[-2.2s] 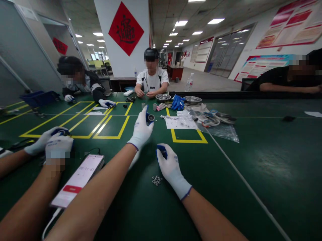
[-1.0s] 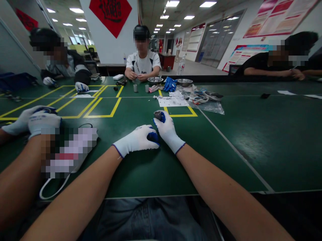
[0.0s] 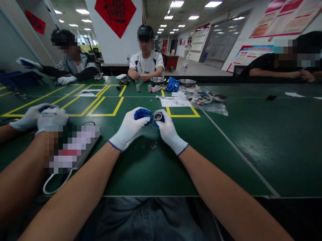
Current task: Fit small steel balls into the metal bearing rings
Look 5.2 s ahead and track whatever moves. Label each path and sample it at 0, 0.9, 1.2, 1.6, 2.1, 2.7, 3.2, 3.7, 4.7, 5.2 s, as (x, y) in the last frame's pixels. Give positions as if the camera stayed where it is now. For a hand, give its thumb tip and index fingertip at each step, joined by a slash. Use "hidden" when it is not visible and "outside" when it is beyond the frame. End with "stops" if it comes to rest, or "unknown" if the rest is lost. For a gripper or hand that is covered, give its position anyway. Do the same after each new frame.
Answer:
left hand: (151, 119)/(151, 114) (156, 121)/(151, 123) (154, 124)/(150, 126) (152, 121)/(147, 118) (160, 148)/(162, 135) (156, 144)/(160, 137) (152, 134)/(153, 133) (151, 122)/(153, 119) (157, 125)/(153, 123) (155, 125)/(152, 122)
right hand: (156, 122)/(153, 116) (154, 125)/(151, 120) (153, 128)/(150, 124) (155, 126)/(152, 121) (158, 123)/(157, 119) (156, 125)/(154, 122) (158, 125)/(156, 119) (155, 127)/(154, 122) (154, 129)/(152, 124) (153, 128)/(151, 123)

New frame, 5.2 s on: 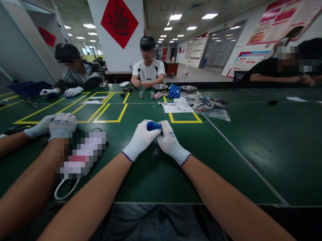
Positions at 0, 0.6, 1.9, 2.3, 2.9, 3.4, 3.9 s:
cylindrical metal bearing ring: (160, 129) (166, 124) (163, 126) (163, 127) (161, 126) (160, 129) (160, 129)
left hand: (159, 131)/(156, 128) (156, 140)/(158, 138) (156, 139)/(157, 138) (154, 124)/(154, 122) (156, 128)/(156, 127) (158, 129)/(157, 129) (157, 130)/(156, 130)
right hand: (158, 134)/(155, 129) (163, 128)/(161, 124) (162, 132)/(157, 126) (161, 133)/(158, 127) (159, 132)/(157, 127) (157, 134)/(155, 129) (157, 135)/(155, 129)

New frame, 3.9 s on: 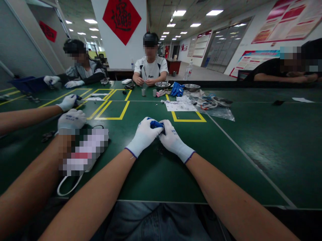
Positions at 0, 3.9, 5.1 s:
cylindrical metal bearing ring: (163, 127) (155, 119) hidden
left hand: (160, 129)/(159, 128) (157, 123)/(154, 118) (136, 124)/(136, 118)
right hand: (159, 133)/(157, 127) (168, 119)/(167, 108) (158, 127)/(158, 119)

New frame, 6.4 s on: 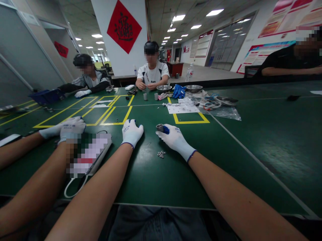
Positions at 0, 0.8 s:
cylindrical metal bearing ring: (160, 128) (166, 124)
left hand: (140, 125)/(135, 121) (152, 132)/(150, 126)
right hand: (156, 133)/(158, 131) (161, 126)/(161, 124)

